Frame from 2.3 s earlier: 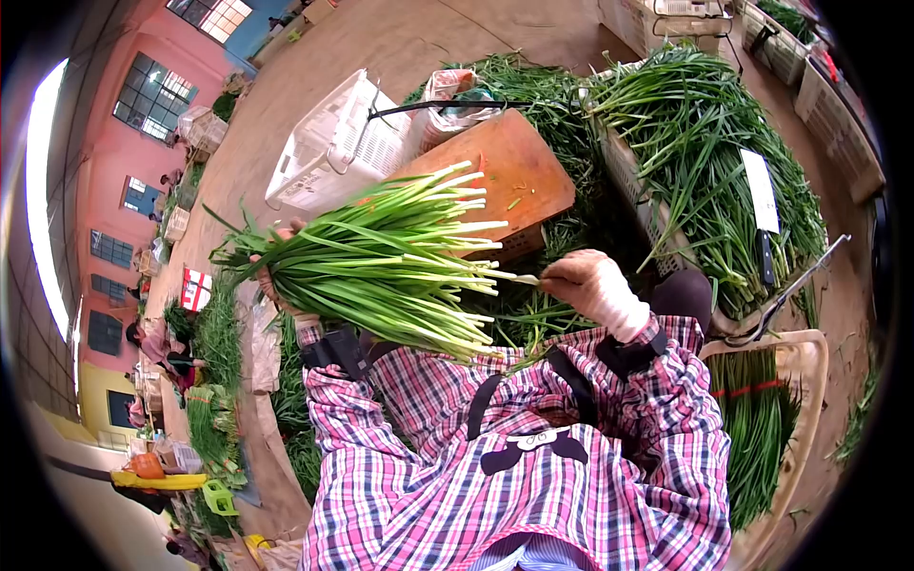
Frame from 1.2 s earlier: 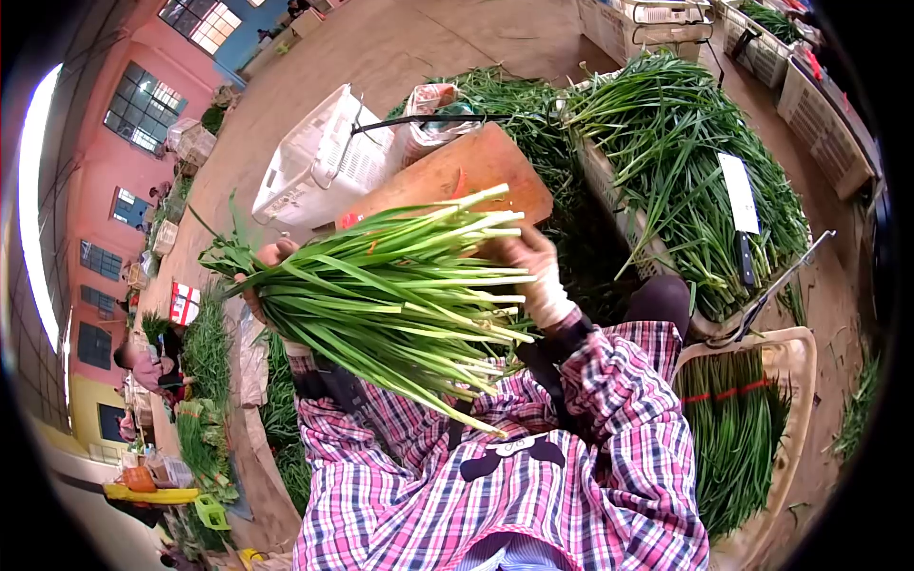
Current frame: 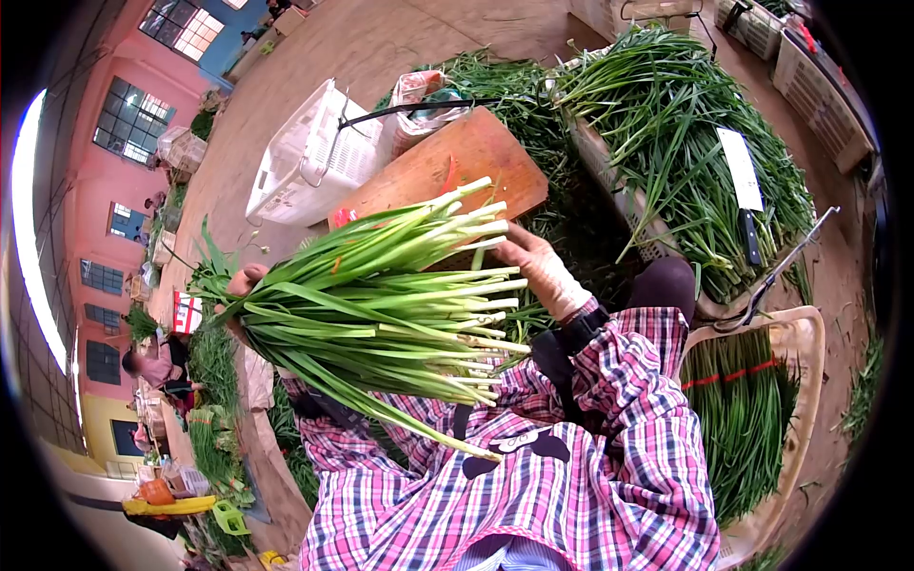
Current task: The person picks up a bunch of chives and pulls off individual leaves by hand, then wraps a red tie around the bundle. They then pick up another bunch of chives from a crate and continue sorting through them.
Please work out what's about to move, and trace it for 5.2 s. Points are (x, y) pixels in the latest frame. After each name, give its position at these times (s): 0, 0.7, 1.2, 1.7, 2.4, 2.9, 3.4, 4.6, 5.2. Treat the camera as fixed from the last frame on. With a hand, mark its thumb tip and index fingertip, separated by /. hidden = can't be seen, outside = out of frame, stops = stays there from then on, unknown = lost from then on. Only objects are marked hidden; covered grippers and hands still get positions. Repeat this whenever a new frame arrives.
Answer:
bunch of green chives: (364, 304) (368, 317) (374, 308) (354, 319) (352, 314) (378, 299) (384, 254) (530, 124) (465, 181)
left hand: (218, 314)/(237, 306) (216, 322)/(235, 319) (217, 310)/(233, 309) (215, 308)/(230, 304) (217, 280)/(240, 275) (235, 244)/(254, 246) (207, 201)/(238, 163) (550, 165)/(525, 93) (493, 219)/(507, 182)
right hand: (496, 245)/(486, 228) (476, 275)/(465, 263) (482, 275)/(474, 256) (493, 301)/(489, 289) (446, 300)/(434, 283) (508, 312)/(504, 311) (599, 237)/(608, 176) (522, 141)/(514, 124) (484, 242)/(448, 187)

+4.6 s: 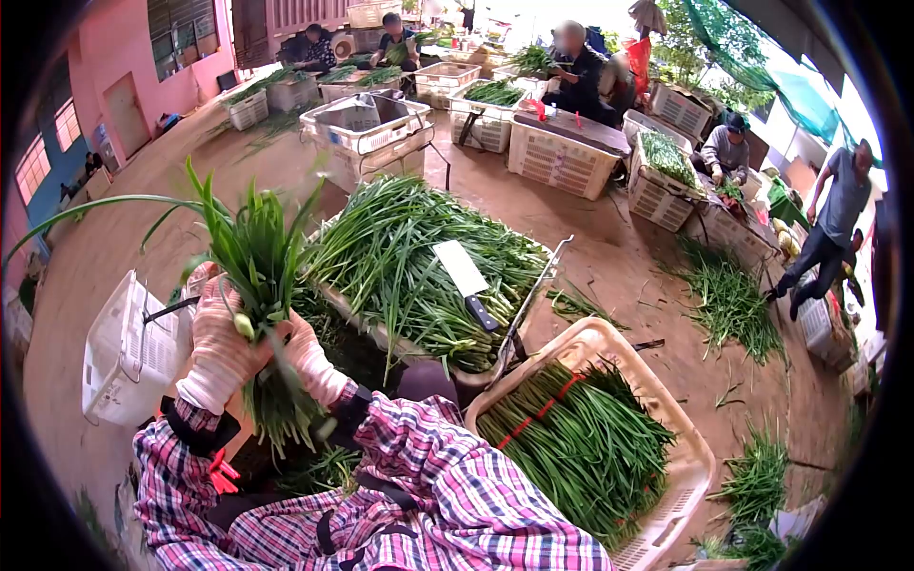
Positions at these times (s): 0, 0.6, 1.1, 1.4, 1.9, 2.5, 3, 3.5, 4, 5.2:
bunch of green chives: (267, 307) (234, 355) (203, 407) (183, 435) (163, 455) (152, 462) (170, 459) (176, 447) (174, 442) (191, 440)
left hand: (280, 332)/(256, 289) (253, 374)/(258, 350) (187, 380)/(201, 374) (116, 393)/(127, 388) (92, 443)/(95, 435) (94, 448)/(102, 441) (97, 454)/(102, 443) (101, 431)/(106, 429) (106, 443)/(112, 436) (130, 457)/(136, 443)
right hand: (268, 319)/(261, 308) (256, 392)/(228, 362) (246, 422)/(233, 411) (294, 435)/(294, 436) (341, 412)/(347, 412) (218, 431)/(209, 410) (293, 402)/(295, 403) (248, 440)/(232, 412) (315, 419)/(291, 398) (322, 486)/(316, 483)

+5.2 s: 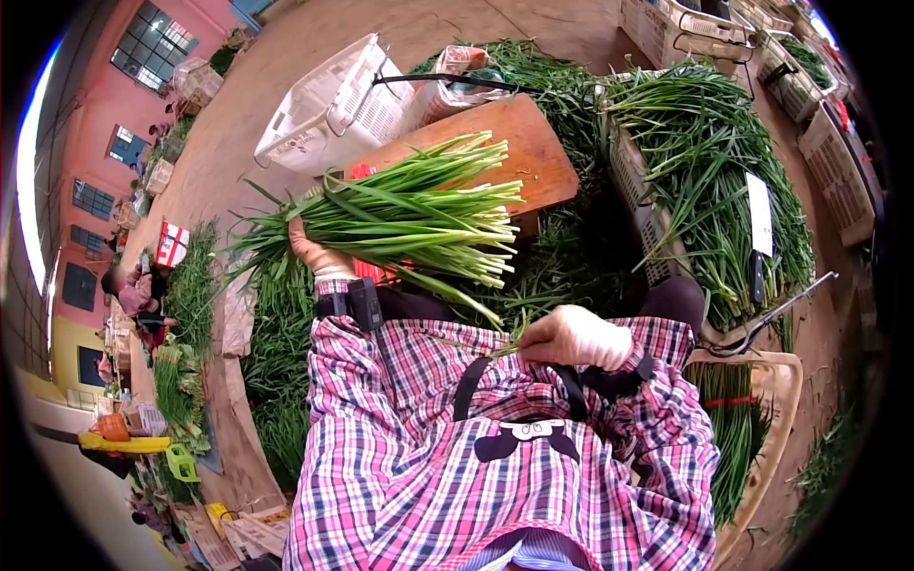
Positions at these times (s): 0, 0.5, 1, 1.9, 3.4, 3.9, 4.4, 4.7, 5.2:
bunch of green chives: (388, 217) (393, 221) (396, 223) (354, 233) (357, 237) (389, 227) (448, 193) (536, 186) (576, 213)
left hand: (293, 214)/(310, 200) (288, 216)/(311, 201) (294, 221)/(318, 206) (254, 221)/(274, 203) (267, 204)/(281, 194) (306, 183)/(330, 173) (406, 96)/(449, 113) (568, 83)/(571, 95) (602, 86)/(597, 102)
right hand: (528, 350)/(522, 342) (487, 264)/(489, 229) (474, 269)/(476, 251) (589, 291)/(587, 276) (571, 274)/(560, 250) (527, 267)/(525, 220) (520, 256)/(511, 165) (573, 194)/(529, 167) (604, 201)/(560, 187)

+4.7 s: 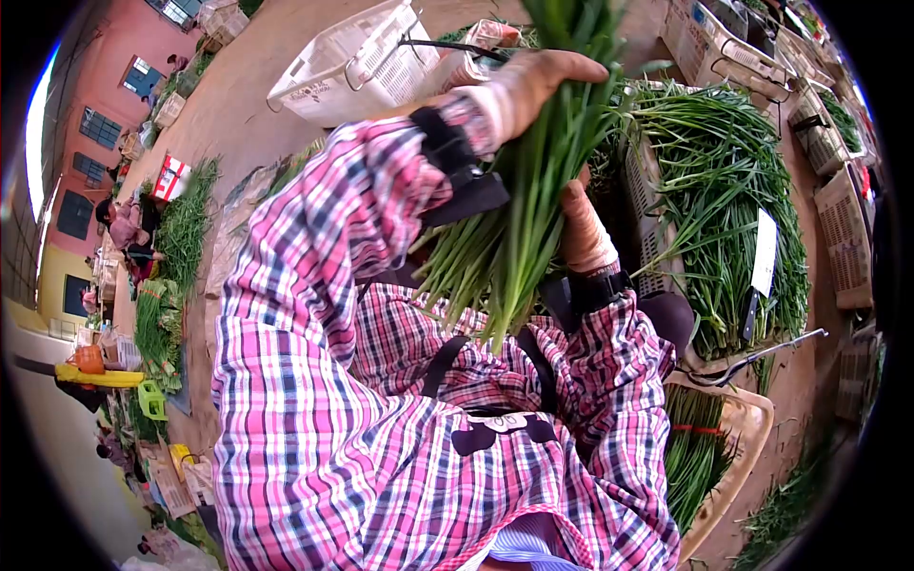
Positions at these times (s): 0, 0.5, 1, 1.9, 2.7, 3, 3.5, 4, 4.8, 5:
bunch of green chives: (543, 171) (580, 209) (577, 213) (503, 174) (500, 174) (502, 172) (505, 180) (506, 184) (503, 182) (502, 174)
left hand: (597, 71)/(598, 84) (633, 83)/(624, 100) (481, 217)/(494, 224) (488, 221)/(507, 226) (479, 220)/(511, 225) (497, 238)/(515, 244) (490, 237)/(517, 246) (496, 243)/(519, 254) (481, 233)/(515, 239) (484, 224)/(513, 228)
right hand: (580, 188)/(539, 151) (612, 203)/(568, 179) (619, 199)/(577, 176) (507, 155)/(524, 159) (509, 239)/(543, 210) (510, 248)/(541, 219) (499, 248)/(515, 236) (499, 249)/(514, 245) (500, 216)/(498, 228) (509, 204)/(499, 219)

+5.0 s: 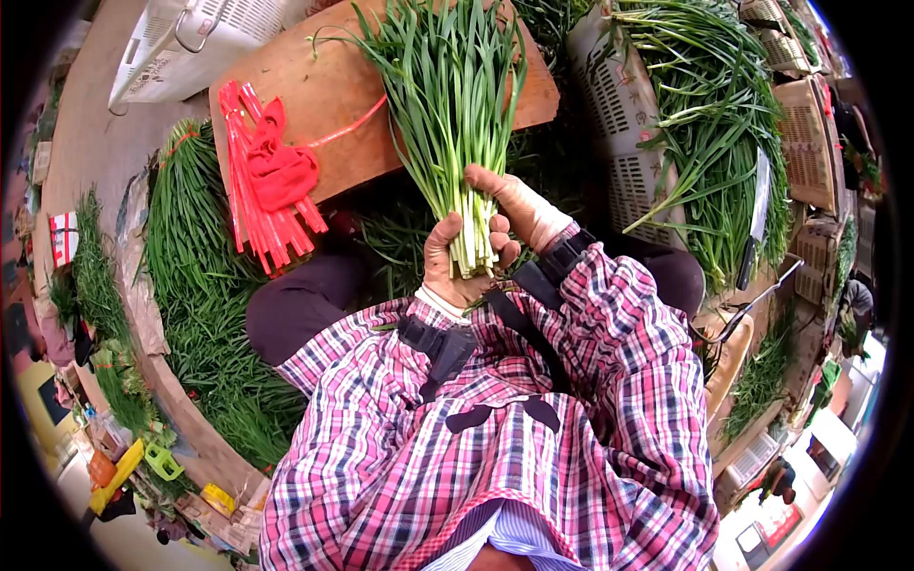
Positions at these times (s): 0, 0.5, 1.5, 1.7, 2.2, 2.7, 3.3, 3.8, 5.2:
bunch of green chives: (453, 126) (454, 134) (441, 126) (444, 121) (447, 117) (453, 136) (357, 278) (342, 322) (355, 300)
left hand: (446, 215)/(490, 213) (464, 213)/(509, 199) (467, 224)/(500, 214) (467, 223)/(501, 219) (469, 230)/(487, 220) (455, 267)/(478, 265) (345, 445)/(347, 399) (348, 461)/(354, 433) (345, 452)/(345, 426)
right hand: (472, 171)/(457, 186) (513, 286)/(521, 272) (731, 453)/(729, 461) (587, 320)/(599, 287) (490, 270)/(487, 240) (481, 318)/(478, 282) (605, 258)/(559, 222) (363, 344)/(377, 341) unknown

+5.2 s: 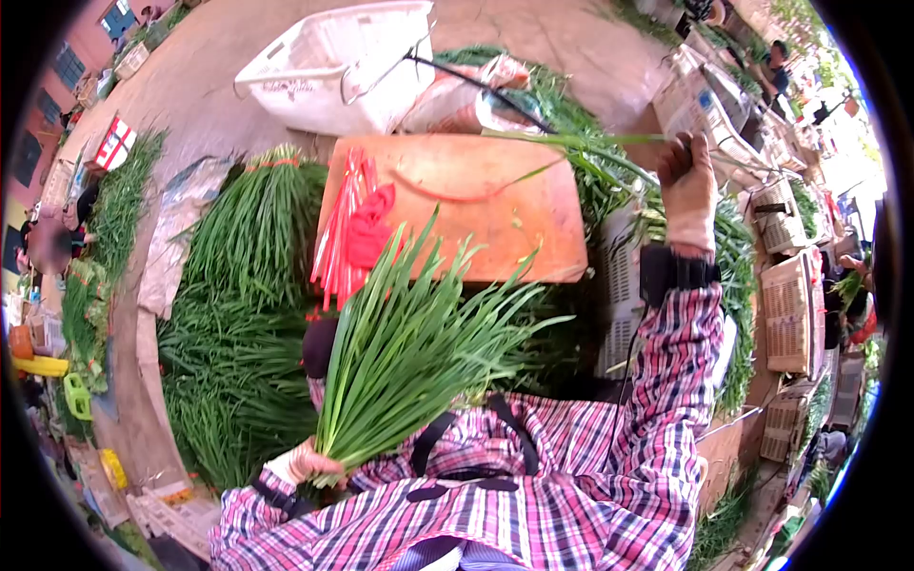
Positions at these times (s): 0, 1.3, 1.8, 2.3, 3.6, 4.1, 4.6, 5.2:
bunch of green chives: (407, 357) (390, 362) (392, 356) (396, 353) hidden (387, 352) (369, 318) (342, 355)
right hand: (700, 137)/(682, 138) (468, 237)/(454, 252) (649, 45)/(637, 49) (555, 288)/(542, 293) unknown

